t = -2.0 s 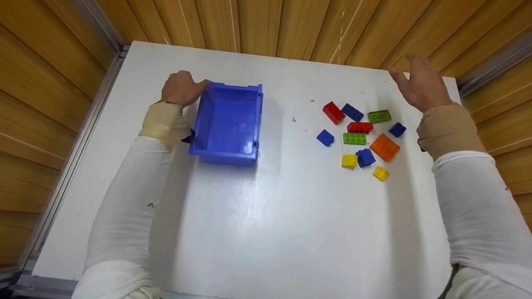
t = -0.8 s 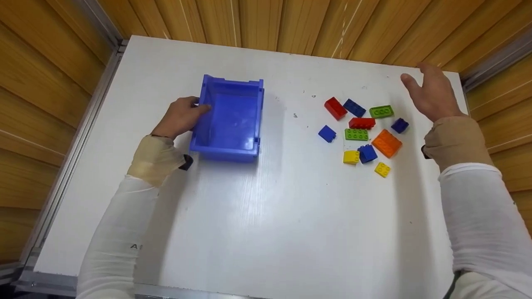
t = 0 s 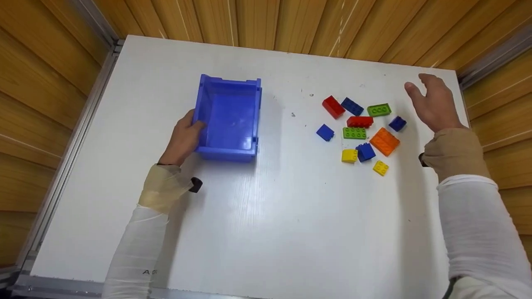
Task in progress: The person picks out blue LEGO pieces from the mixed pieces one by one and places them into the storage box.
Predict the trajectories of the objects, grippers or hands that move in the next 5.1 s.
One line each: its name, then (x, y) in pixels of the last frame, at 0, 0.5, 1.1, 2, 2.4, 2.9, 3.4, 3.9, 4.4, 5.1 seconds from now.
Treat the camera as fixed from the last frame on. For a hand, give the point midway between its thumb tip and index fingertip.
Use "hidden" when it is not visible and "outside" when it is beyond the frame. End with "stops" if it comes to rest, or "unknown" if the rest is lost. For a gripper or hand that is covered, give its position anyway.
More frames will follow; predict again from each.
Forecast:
blue plastic storage box: (228, 117) (228, 118) (236, 116) (245, 114) (246, 112) (249, 112) (248, 112) (251, 112) stops
left hand: (205, 117) (205, 117) (213, 116) (223, 115) (225, 115) (227, 114) (227, 114) (231, 112) stops
right hand: (420, 81) (422, 86) (414, 94) (405, 108) (403, 114) (398, 118) (390, 130) (379, 140) (372, 148) (365, 151)

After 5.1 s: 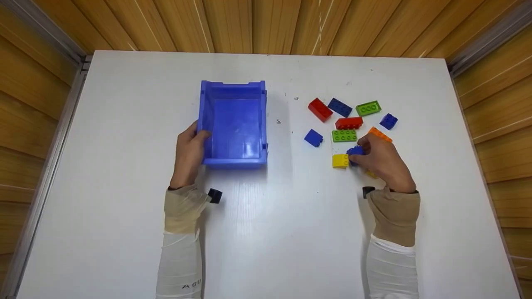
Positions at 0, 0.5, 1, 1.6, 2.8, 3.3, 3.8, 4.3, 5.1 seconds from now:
blue LEGO brick: (356, 155) (356, 155) (357, 155) (360, 150) (365, 136) (359, 129) (354, 126) (349, 125) (340, 126)
right hand: (357, 155) (356, 155) (359, 154) (362, 149) (369, 137) (363, 130) (358, 127) (353, 127) (343, 127)

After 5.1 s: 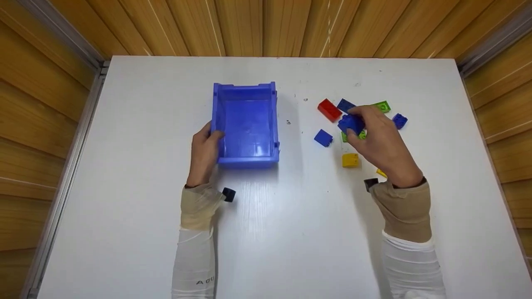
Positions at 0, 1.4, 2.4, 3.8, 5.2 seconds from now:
blue LEGO brick: (350, 125) (331, 125) (314, 128) (290, 126) (272, 130)
right hand: (353, 126) (334, 126) (316, 130) (292, 128) (275, 133)

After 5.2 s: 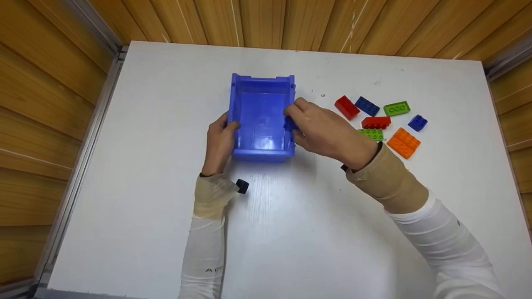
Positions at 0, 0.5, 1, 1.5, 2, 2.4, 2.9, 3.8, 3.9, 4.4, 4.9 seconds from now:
blue LEGO brick: (290, 124) (287, 125) (282, 124) (276, 121) (269, 120) (262, 120) (255, 125) (252, 131) stops
right hand: (293, 128) (290, 129) (286, 126) (282, 125) (273, 121) (267, 120) (260, 125) (255, 130) (253, 131) stops

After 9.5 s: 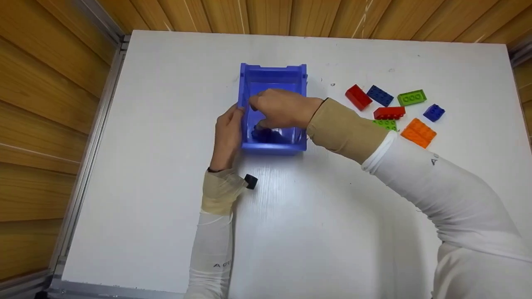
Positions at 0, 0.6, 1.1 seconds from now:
right hand: (260, 123) (265, 110) (278, 101)

